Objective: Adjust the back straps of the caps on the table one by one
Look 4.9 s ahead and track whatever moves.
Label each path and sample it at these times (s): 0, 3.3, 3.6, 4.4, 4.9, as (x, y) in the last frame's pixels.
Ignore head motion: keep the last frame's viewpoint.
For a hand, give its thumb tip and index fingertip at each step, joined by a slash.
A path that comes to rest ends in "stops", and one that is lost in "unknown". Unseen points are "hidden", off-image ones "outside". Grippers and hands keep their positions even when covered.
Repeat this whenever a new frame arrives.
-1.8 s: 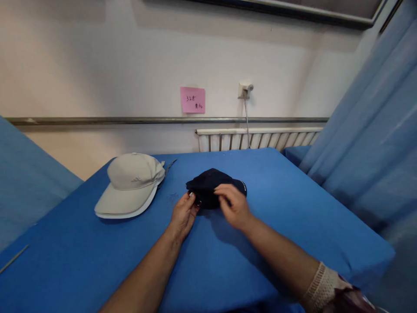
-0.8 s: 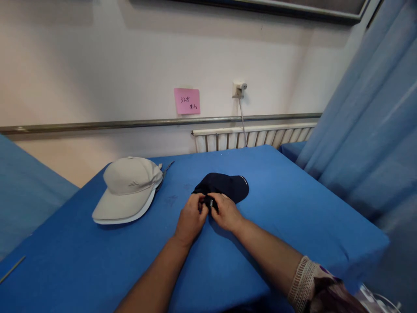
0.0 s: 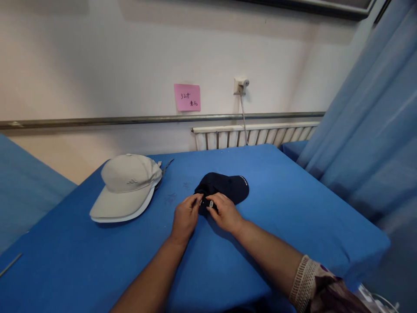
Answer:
navy blue baseball cap: (220, 188) (126, 176) stops
left hand: (200, 197)/(203, 195) (95, 203)/(89, 207) (120, 218)/(116, 222) (197, 181)/(197, 198) (168, 154)/(182, 180)
right hand: (209, 208)/(205, 201) (222, 191)/(221, 193) (221, 191)/(220, 193) (279, 170)/(260, 189) (257, 145)/(246, 166)

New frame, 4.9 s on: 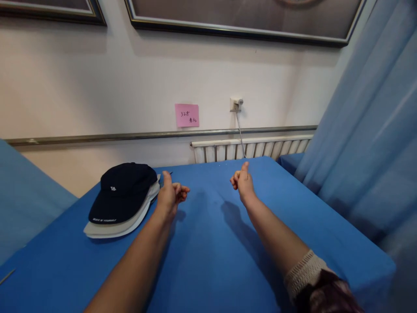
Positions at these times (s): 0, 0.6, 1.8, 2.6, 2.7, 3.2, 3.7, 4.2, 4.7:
navy blue baseball cap: (123, 191) (123, 191) (123, 191) (123, 191) (123, 191) (128, 185) (204, 214) (199, 216) (205, 212)
left hand: (164, 173)/(176, 197) (170, 171)/(178, 193) (178, 180)/(182, 201) (109, 227)/(79, 231) (107, 227)/(81, 233) (128, 205)/(123, 205) (176, 202)/(179, 202) (194, 183)/(193, 185) (185, 185)/(182, 183)
right hand: (249, 163)/(239, 183) (248, 162)/(240, 180) (238, 171)/(232, 190) (218, 224)/(214, 220) (218, 220)/(215, 218) (214, 217)/(215, 217) (245, 190)/(232, 195) (223, 202)/(224, 210) (224, 204)/(227, 200)

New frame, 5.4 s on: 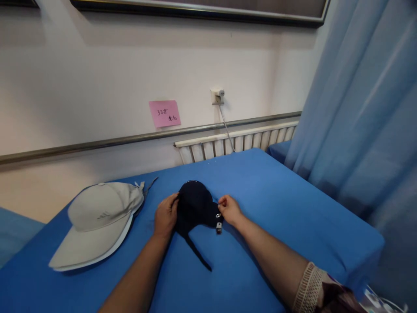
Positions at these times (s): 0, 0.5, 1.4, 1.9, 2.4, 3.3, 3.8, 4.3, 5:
navy blue baseball cap: (196, 207) (197, 202) (193, 209) (186, 212) (189, 213) (188, 216) (189, 217) stops
left hand: (179, 199)/(181, 195) (175, 210)/(176, 202) (203, 271)/(205, 253) (202, 261)/(206, 256) (174, 240)/(182, 236) (194, 244)/(199, 243) (195, 239)/(196, 241) (200, 242)/(201, 244) (204, 243)/(206, 248)
right hand: (219, 206)/(219, 204) (221, 204)/(218, 203) (215, 226)/(221, 227) (210, 226)/(216, 226) (211, 223)/(217, 226) (210, 223)/(217, 226) (214, 230)/(216, 228) (213, 241)/(216, 238) (209, 233)/(212, 230)

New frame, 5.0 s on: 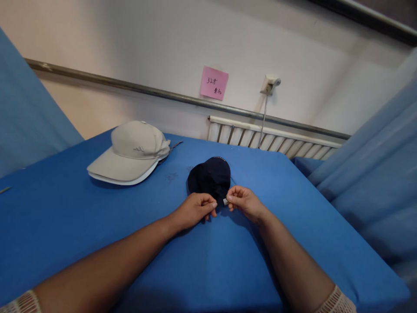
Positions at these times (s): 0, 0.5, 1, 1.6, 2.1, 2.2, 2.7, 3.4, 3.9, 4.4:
right hand: (226, 198)/(228, 198) (223, 200)/(226, 200) (224, 199)/(225, 199) (223, 200)/(226, 201) (222, 199)/(225, 201) (222, 199)/(224, 201) (221, 199)/(224, 201) (221, 212)/(220, 205) (224, 210)/(222, 208) (224, 211)/(221, 208)

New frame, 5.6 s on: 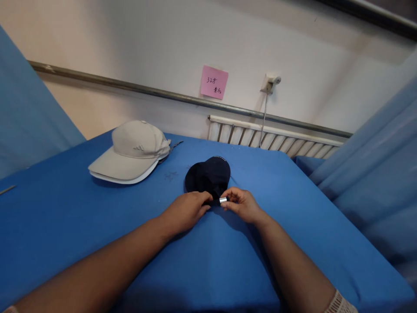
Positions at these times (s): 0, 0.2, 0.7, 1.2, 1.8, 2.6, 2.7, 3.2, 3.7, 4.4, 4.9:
navy blue baseball cap: (209, 177) (209, 177) (211, 180) (211, 179) (212, 178) (215, 178) stops
left hand: (209, 209)/(213, 204) (211, 208)/(216, 207) (199, 190)/(205, 190) (208, 205)/(212, 207) (206, 204)/(214, 200) (214, 204)/(212, 211) (214, 200)/(214, 209) (218, 206)/(214, 209) (220, 206)/(216, 212) (223, 207)/(222, 200) (221, 206)/(217, 205)
right hand: (221, 205)/(222, 201) (220, 209)/(220, 203) (226, 203)/(227, 198) (227, 204)/(228, 198) (226, 202)/(228, 197) (224, 203)/(226, 197) (224, 203)/(227, 197) (222, 205)/(224, 199) (223, 207)/(223, 201) (220, 204)/(225, 197) (229, 199)/(232, 196)

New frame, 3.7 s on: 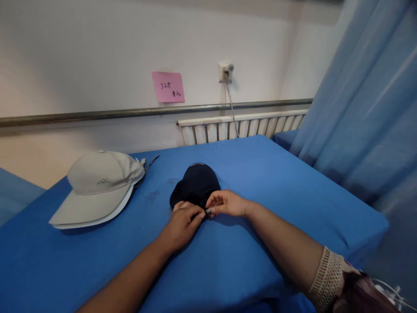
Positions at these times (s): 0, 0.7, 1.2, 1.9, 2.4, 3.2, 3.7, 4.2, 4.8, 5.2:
navy blue baseball cap: (196, 186) (196, 186) (196, 187) (197, 186) (196, 186) (196, 186) (196, 187) (196, 186) (193, 186) (186, 186)
left hand: (205, 214)/(205, 221) (210, 213)/(208, 206) (208, 213)/(205, 213) (208, 212)/(203, 214) (205, 210)/(198, 211) (204, 209)/(197, 208) (203, 208)/(197, 209) (204, 209)/(195, 209) (198, 205)/(191, 207) (186, 204)/(184, 203)
right hand: (208, 215)/(209, 207) (206, 212)/(211, 202) (216, 203)/(217, 198) (222, 195)/(225, 198) (210, 210)/(213, 210) (205, 212)/(210, 211) (205, 212)/(209, 212) (202, 211)/(210, 212) (210, 203)/(214, 203) (210, 202)/(211, 202)

